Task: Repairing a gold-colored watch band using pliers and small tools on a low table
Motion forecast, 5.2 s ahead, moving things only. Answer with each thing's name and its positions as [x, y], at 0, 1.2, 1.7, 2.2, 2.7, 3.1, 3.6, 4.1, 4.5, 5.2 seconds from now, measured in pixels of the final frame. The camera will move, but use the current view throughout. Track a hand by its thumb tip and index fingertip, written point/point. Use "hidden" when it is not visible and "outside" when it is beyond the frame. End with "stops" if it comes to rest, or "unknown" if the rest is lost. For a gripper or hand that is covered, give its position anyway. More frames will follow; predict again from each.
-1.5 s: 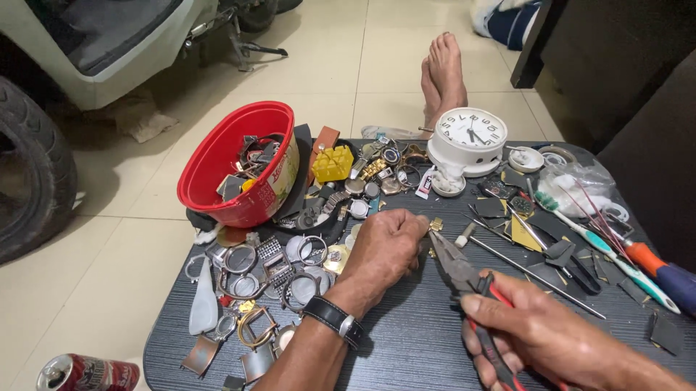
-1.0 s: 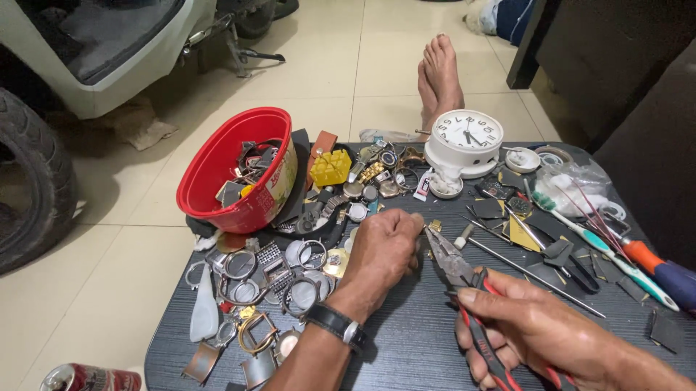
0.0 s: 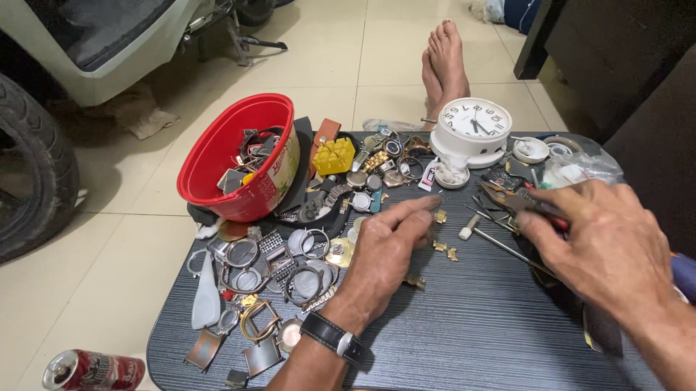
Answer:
red and black pliers: [533, 204] [545, 229] stops
gold watch with metal band: [413, 278] [444, 272] [446, 273] [440, 279] [440, 283] [438, 276] [431, 272] [442, 271] [451, 259] [455, 264]
small gold band link: [452, 254] [452, 254] [452, 254] [452, 254] [452, 254] [452, 254] [453, 255] [459, 244] [464, 235] [462, 249]
left hand: [427, 220]/[438, 201] [437, 248]/[443, 260] [442, 251]/[447, 254] [439, 246]/[441, 237] [435, 246]/[439, 246] [440, 242]/[439, 239] [433, 236]/[434, 240] [439, 241]/[442, 245] [443, 246]/[450, 250] [451, 254]/[452, 262]
right hand: [525, 223]/[544, 201] [458, 252]/[448, 248] [458, 248]/[451, 244] [456, 254]/[448, 246] [454, 259]/[445, 249] [474, 248]/[474, 234] [462, 267]/[467, 245] [480, 242]/[488, 201] [472, 236]/[458, 222] [473, 249]/[459, 239]

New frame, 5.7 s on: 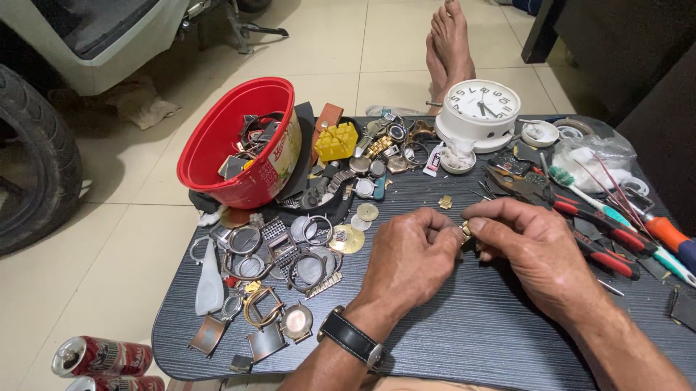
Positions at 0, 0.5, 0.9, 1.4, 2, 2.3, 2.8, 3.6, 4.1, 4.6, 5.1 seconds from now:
gold watch with metal band: [460, 245] [460, 247] [461, 246] [454, 242] [446, 250] stops
small thin-handled hammer: [605, 285] [605, 285] [605, 285] [605, 285] [605, 285] [605, 285] [605, 285] [511, 231] [507, 240] [508, 238] [515, 233]
left hand: [451, 237]/[453, 245] [451, 238]/[454, 246] [449, 236]/[449, 246] [446, 250]/[447, 253] [441, 255]/[434, 256] [440, 256]/[434, 256] [440, 256]/[434, 254] [443, 258]/[439, 251] [443, 258]/[437, 256] stops
right hand: [479, 228]/[464, 219] [474, 233]/[460, 224] [471, 240]/[462, 228] [464, 262]/[461, 229] [458, 264]/[452, 257] [458, 263]/[450, 257] [460, 261]/[453, 254] [521, 236]/[530, 240] [517, 259]/[517, 243] [520, 259]/[516, 243] [529, 252]/[525, 235]

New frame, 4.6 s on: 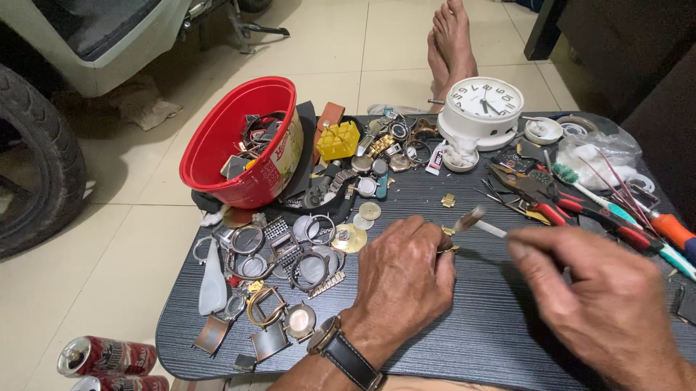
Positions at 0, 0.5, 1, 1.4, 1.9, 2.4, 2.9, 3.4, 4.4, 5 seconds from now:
gold watch with metal band: [446, 250] [446, 250] [445, 250] [446, 250] [445, 251] [442, 248] [442, 235] [432, 265] [454, 271] [452, 225]
small thin-handled hammer: [511, 237] [517, 232] [516, 237] [513, 242] [508, 238] [495, 252] [516, 235] [521, 233] [579, 271] [579, 271]
left hand: [445, 256]/[440, 257] [445, 256]/[439, 255] [445, 254]/[439, 256] [447, 254]/[439, 257] [449, 255]/[439, 257] [445, 252]/[437, 257] [439, 233]/[441, 235] [430, 219]/[440, 224] [450, 236]/[453, 229] [444, 231]/[442, 231]
right hand: [523, 258]/[519, 241] [532, 250]/[528, 233] [525, 256]/[524, 239] [521, 260]/[519, 248] [518, 256]/[514, 243] [509, 271]/[504, 261] [523, 247]/[523, 237] [524, 246]/[516, 228] [469, 225]/[462, 211] [502, 234]/[499, 219]

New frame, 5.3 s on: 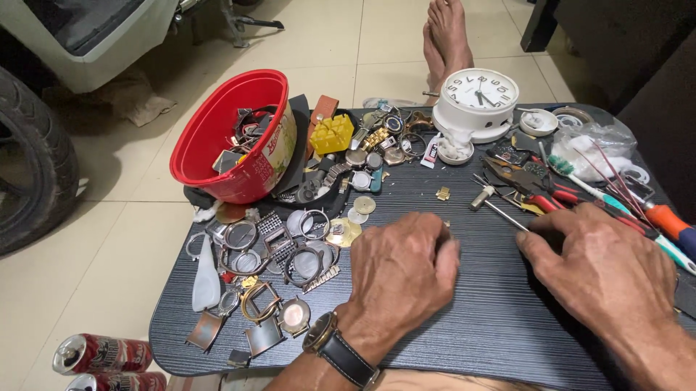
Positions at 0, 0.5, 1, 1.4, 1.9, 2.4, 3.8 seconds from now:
gold watch with metal band: [444, 229] [443, 244] [444, 244] [443, 243] [442, 242] [436, 226] [398, 223]
small thin-handled hammer: [525, 229] [527, 225] [525, 231] [510, 253] [511, 248] [522, 227] [549, 256]
left hand: [448, 242]/[437, 249] [447, 246]/[442, 246] [446, 250]/[439, 258] [447, 250]/[439, 262] [447, 248]/[441, 257] [431, 221]/[439, 224] [357, 193]/[368, 187]
right hand: [527, 239]/[545, 239] [540, 240]/[547, 232] [540, 253]/[536, 235] [521, 270]/[519, 254] [523, 270]/[515, 258] [533, 238]/[535, 226] [436, 259]/[439, 231]

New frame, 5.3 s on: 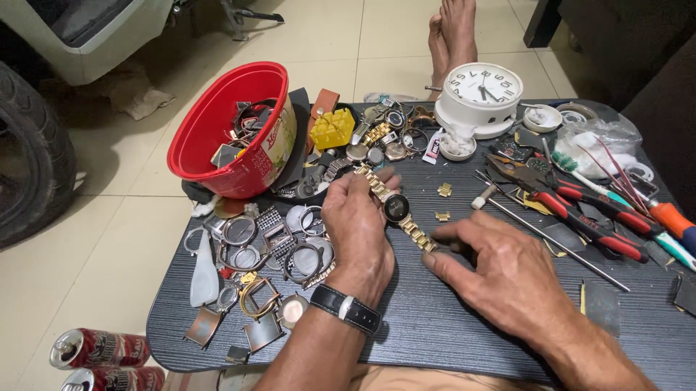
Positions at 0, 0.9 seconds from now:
left hand: [360, 179]/[365, 170] [373, 182]/[380, 175]
right hand: [431, 264]/[439, 244] [465, 191]/[467, 189]

